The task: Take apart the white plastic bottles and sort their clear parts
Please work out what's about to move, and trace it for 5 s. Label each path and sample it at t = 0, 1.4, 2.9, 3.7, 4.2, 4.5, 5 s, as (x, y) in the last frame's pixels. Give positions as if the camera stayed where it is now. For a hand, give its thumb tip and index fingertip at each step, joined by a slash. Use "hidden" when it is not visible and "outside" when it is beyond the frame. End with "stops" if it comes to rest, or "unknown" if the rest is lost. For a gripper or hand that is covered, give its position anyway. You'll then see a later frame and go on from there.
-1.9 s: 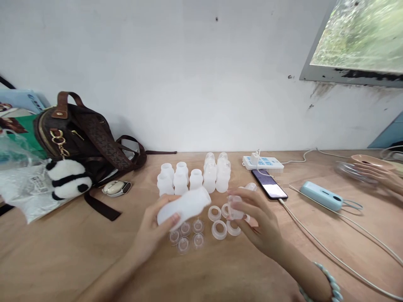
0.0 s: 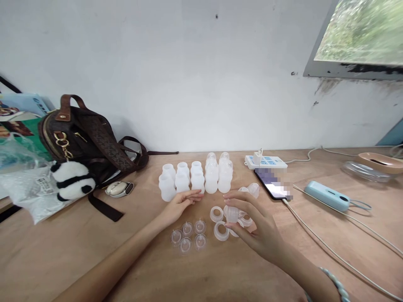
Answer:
clear screw ring: (230, 213) (223, 222) (253, 187) (252, 189) (247, 192) (233, 203) (220, 220)
clear bottle nipple: (241, 216) (229, 224) (174, 223) (174, 224) (176, 230) stops
left hand: (195, 200)/(203, 191) (233, 220)/(236, 226) (168, 224)/(167, 227) (168, 228)/(166, 229) (176, 228)/(178, 229) (173, 226)/(178, 221) (170, 219)/(175, 215)
right hand: (230, 221)/(225, 206) (224, 236)/(229, 219) (249, 194)/(253, 178) (248, 197)/(252, 181) (244, 198)/(245, 183) (234, 207)/(231, 195) (227, 214)/(221, 205)

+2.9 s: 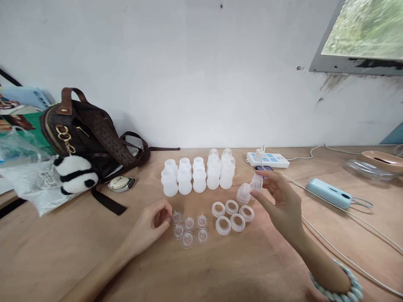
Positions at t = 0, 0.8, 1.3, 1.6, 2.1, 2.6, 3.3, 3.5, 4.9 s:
white plastic bottle: (213, 177) (213, 177) (213, 177) (213, 177) (213, 177) (213, 178) (216, 245) (193, 260) (211, 217)
clear screw ring: (257, 182) (256, 184) (250, 187) (235, 198) (222, 214) stops
clear bottle nipple: (176, 217) (176, 218) (178, 224) stops
clear screw ring: hidden hidden hidden hidden hidden hidden (228, 226) (205, 245) (227, 212)
clear bottle nipple: hidden hidden hidden hidden hidden hidden hidden (213, 235) (236, 211)
clear dome cap: (215, 161) (215, 161) (215, 161) (215, 161) (215, 161) (214, 160) (240, 223) (300, 163) (259, 198)
left hand: (171, 218)/(170, 221) (171, 222)/(169, 223) (179, 222)/(180, 223) (176, 220)/(181, 215) (172, 213)/(177, 209) (168, 198)/(173, 200) (225, 256)/(225, 235) (199, 280)/(203, 238) (219, 229)/(213, 211)
right hand: (252, 190)/(256, 174) (251, 192)/(255, 177) (247, 193)/(248, 179) (236, 203)/(233, 190) (229, 209)/(223, 200) (213, 164)/(214, 158) (223, 230)/(235, 222) (302, 158)/(300, 174) (229, 229)/(221, 198)

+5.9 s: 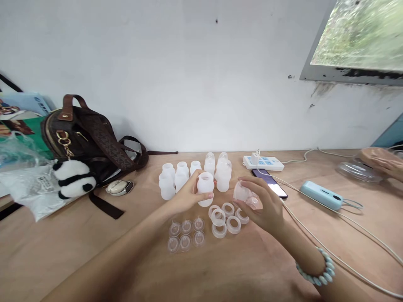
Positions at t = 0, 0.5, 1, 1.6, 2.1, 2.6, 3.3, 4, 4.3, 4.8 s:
white plastic bottle: (205, 190) (209, 194) (210, 190) (210, 180) stops
clear screw ring: (241, 192) (239, 195) (240, 195) (236, 194) (229, 202) (228, 206) (265, 176) (243, 189) (230, 206) (226, 208)
clear bottle nipple: (252, 200) (250, 202) (250, 202) (244, 198) (234, 205) (231, 208) (163, 212) (165, 230) stops
left hand: (217, 195)/(210, 179) (210, 210)/(212, 185) (203, 205)/(214, 204) (220, 192)/(224, 195) (233, 200)/(235, 209) (233, 207)/(229, 215) (168, 209)/(163, 220) (166, 218)/(166, 223) stops
right hand: (236, 197)/(240, 183) (233, 202)/(237, 188) (233, 202)/(237, 187) (233, 201)/(235, 189) (231, 211)/(230, 204) (226, 215)/(224, 198) (258, 182)/(266, 168) (244, 193)/(239, 181) (235, 210)/(224, 205) (235, 193)/(224, 190)

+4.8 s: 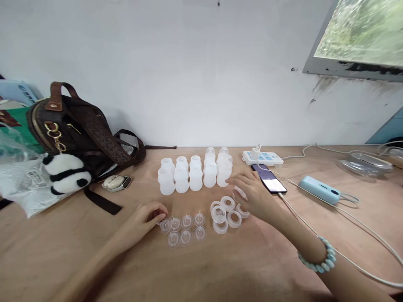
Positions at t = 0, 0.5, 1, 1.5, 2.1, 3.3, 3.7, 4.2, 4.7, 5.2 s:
white plastic bottle: (210, 159) (209, 160) (207, 172) (211, 244) (187, 206) (195, 230) (195, 225) (196, 227) (187, 218) (174, 194)
clear dome cap: (210, 151) (210, 150) (244, 155) (243, 219) (255, 189) (255, 198) stops
clear screw ring: hidden hidden (232, 159) (232, 227) (200, 194) (215, 225) (215, 219) (215, 219) (223, 213) (227, 204)
clear bottle nipple: hidden hidden hidden hidden (206, 187) (224, 224) (225, 217) (224, 218) (234, 215) (238, 208)
left hand: (167, 213)/(167, 218) (166, 210)/(166, 218) (167, 206)/(162, 179) (215, 267)/(213, 235) (199, 218)/(195, 201) (192, 231)/(193, 222) (201, 234)/(197, 218) (194, 228)/(197, 214) (197, 229)/(189, 214) (183, 199)/(178, 183)
right hand: (237, 188)/(225, 185) (208, 154)/(208, 151) (241, 156)/(240, 153) (236, 212)/(243, 219) (259, 191)/(263, 187) (210, 231)/(216, 225) (212, 240)/(211, 197) (216, 219)/(213, 209) (225, 220)/(220, 208) (226, 211)/(225, 197)

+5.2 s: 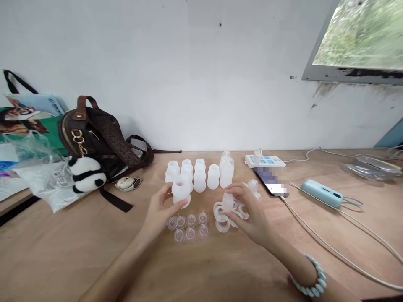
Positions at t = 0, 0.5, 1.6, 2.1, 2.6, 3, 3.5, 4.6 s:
white plastic bottle: (181, 192) (205, 194) (212, 164) stops
clear screw ring: (228, 202) (221, 206) (210, 190) (203, 222) (217, 218) (257, 186) (249, 203) (240, 208)
clear bottle nipple: (238, 206) (232, 207) (220, 190) (209, 223) (206, 223) (168, 197) (164, 239) (166, 236)
left hand: (189, 197)/(184, 183) (201, 204)/(200, 183) (193, 201)/(198, 196) (209, 221)/(208, 228) (201, 214)/(194, 227) (167, 194)/(163, 203) (163, 232)/(159, 240) (159, 235)/(167, 212)
right hand: (227, 209)/(226, 195) (217, 209)/(216, 198) (210, 197)/(215, 188) (208, 233)/(204, 227) (218, 228)/(222, 208) (258, 189)/(256, 177) (254, 206)/(246, 201) (242, 209)/(240, 210)

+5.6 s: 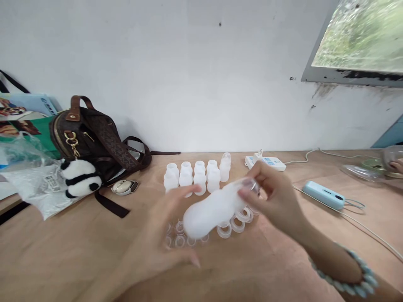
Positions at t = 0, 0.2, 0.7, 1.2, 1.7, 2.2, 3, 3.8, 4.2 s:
white plastic bottle: (211, 211) (215, 235) (183, 227) (212, 222) (210, 226) (208, 228) (203, 220) (228, 180) (229, 185)
clear dome cap: (249, 188) (242, 214) (259, 200) stops
clear screw ring with nipple: (238, 195) (232, 221) (195, 213) (223, 217) (225, 222) (223, 225) (229, 232) (238, 176) (241, 177)
left hand: (201, 245)/(198, 194) (214, 258)/(216, 223) (194, 235)/(191, 209) (204, 218)/(212, 203) (206, 230)/(210, 211) (206, 229)/(211, 211) (219, 236)/(216, 215) (198, 205)/(196, 188) (198, 205)/(198, 192)
right hand: (236, 188)/(250, 189) (240, 201)/(255, 204) (259, 198)/(259, 187) (217, 213)/(222, 218) (218, 231)/(216, 207) (218, 229)/(214, 214) (231, 250)/(217, 217) (236, 184)/(239, 183) (236, 184)/(232, 170)

